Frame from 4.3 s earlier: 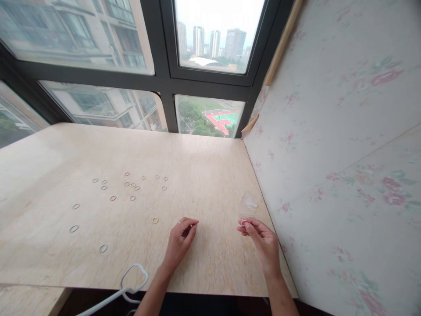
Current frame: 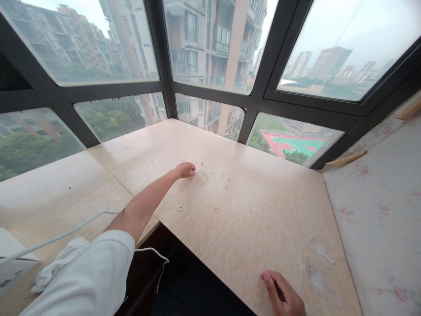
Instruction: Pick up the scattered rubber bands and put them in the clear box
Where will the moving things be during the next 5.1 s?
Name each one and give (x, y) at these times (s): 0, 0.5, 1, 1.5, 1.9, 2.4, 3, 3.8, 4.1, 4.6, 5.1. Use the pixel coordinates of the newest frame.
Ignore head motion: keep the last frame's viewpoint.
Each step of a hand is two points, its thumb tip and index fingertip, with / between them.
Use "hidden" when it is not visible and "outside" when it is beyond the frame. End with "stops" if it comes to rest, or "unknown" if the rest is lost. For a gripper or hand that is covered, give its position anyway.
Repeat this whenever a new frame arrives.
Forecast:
pale green rubber band: (194, 172) (197, 173) (214, 173) (294, 231) (335, 274) (356, 274) (343, 270) hidden hidden hidden hidden
green rubber band: (203, 183) (203, 183) (203, 183) (203, 183) (203, 183) (203, 183) (203, 183) (203, 183) (203, 183) (208, 187) (230, 202)
left hand: (193, 173)/(194, 173) (194, 175)/(197, 173) (210, 173)/(213, 172) (281, 225)/(278, 221) (312, 266)/(319, 267) (334, 267)/(338, 266) (326, 265)/(331, 264) (238, 233)/(243, 229) (241, 234)/(242, 231) (241, 234)/(240, 235) (240, 231)/(243, 230)
right hand: (267, 276)/(263, 278) (267, 277)/(263, 279) (269, 276)/(263, 280) (273, 275)/(266, 279) (274, 274)/(267, 279) (274, 276)/(271, 286) (273, 277)/(269, 286) (251, 222)/(248, 227) (210, 180)/(210, 178) (205, 189)/(207, 187) (228, 199)/(232, 200)

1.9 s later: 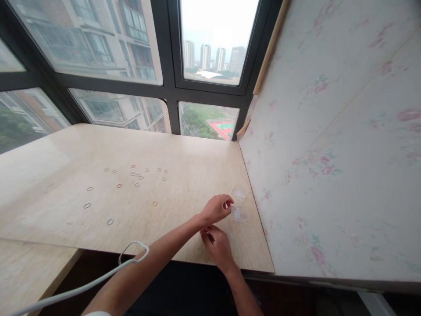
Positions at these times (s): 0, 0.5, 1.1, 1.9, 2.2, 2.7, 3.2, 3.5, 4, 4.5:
pale green rubber band: (233, 205) (244, 200) (238, 202) hidden hidden hidden hidden hidden hidden hidden
green rubber band: (137, 185) (137, 185) (137, 185) (137, 185) (137, 185) (142, 189) (159, 192) (194, 199) (244, 207) (244, 213)
left hand: (229, 209)/(233, 207) (242, 202)/(244, 200) (236, 203)/(239, 202) (176, 215)/(179, 210) (177, 215)/(178, 212) (177, 215)/(176, 216) (176, 213)/(179, 211) stops
right hand: (204, 230)/(202, 237) (206, 231)/(205, 239) (205, 232)/(204, 240) (178, 200)/(179, 206) (138, 180)/(139, 178) (138, 192)/(142, 189) (155, 190)/(162, 190) (193, 198)/(198, 199) (244, 206)/(246, 207) (245, 213)/(245, 211)

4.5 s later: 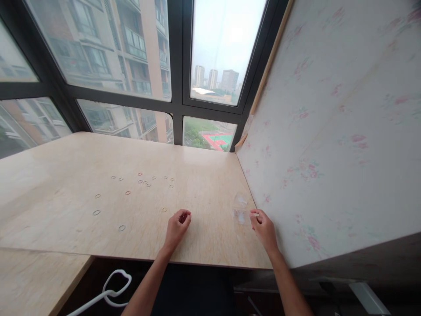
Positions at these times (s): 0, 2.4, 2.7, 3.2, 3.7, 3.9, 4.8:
olive rubber band: (140, 182) (155, 182) (191, 184) (247, 202) (246, 202) hidden hidden
left hand: (190, 215)/(191, 216) (153, 182)/(156, 182) (189, 184)/(191, 185) (244, 204)/(249, 205) (246, 200)/(248, 203) (228, 199)/(231, 201) (186, 220)/(191, 218)
right hand: (250, 215)/(249, 214) (239, 241)/(234, 242) (238, 237)/(232, 238) (239, 236)/(232, 237) (239, 236)/(232, 235) (239, 236)/(232, 235) (185, 224)/(181, 221)

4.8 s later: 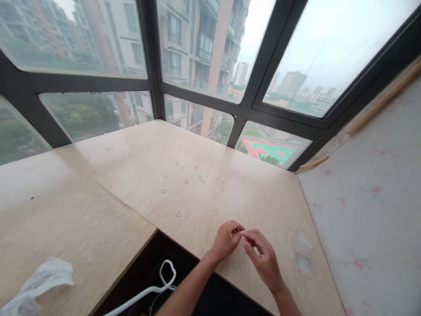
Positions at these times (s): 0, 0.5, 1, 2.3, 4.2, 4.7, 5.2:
red rubber band: (186, 182) (186, 182) (188, 186) (301, 252) hidden hidden hidden
left hand: (239, 233)/(245, 234) (239, 236)/(237, 237) (239, 237)/(237, 236) (241, 230)/(246, 230) (196, 165)/(199, 163) (197, 167)/(198, 165) (198, 172)/(199, 171)
right hand: (245, 241)/(240, 235) (192, 190)/(186, 188) (186, 187)/(189, 185) (304, 250)/(303, 253) unknown

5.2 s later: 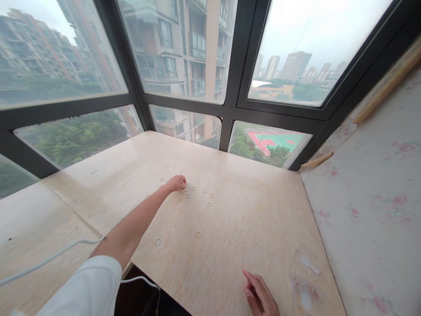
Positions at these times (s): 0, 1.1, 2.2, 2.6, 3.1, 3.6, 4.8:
red rubber band: (185, 184) (269, 241) (318, 291) hidden hidden hidden hidden
left hand: (184, 188)/(186, 186) (266, 239)/(270, 237) (311, 280)/(321, 279) (282, 272)/(295, 269) (244, 264)/(249, 254) (213, 269)/(218, 260) (209, 274)/(214, 267)

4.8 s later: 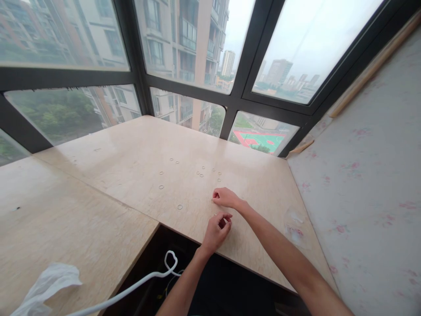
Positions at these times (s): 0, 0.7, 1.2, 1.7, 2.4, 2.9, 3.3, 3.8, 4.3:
yellow rubber band: (213, 201) (236, 208) (293, 232) (298, 233) hidden hidden hidden hidden hidden
left hand: (229, 222)/(233, 218) (228, 222)/(232, 221) (229, 220)/(233, 221) (231, 219)/(232, 219) (230, 221)/(235, 221) (212, 195)/(210, 192) (197, 175)/(198, 171) (199, 171)/(201, 171) (199, 177)/(200, 175)
right hand: (213, 200)/(215, 200) (238, 210)/(236, 209) (291, 231)/(291, 233) (301, 234)/(300, 236) (292, 237)/(292, 240) (260, 234)/(256, 235) (259, 233)/(254, 235) stops

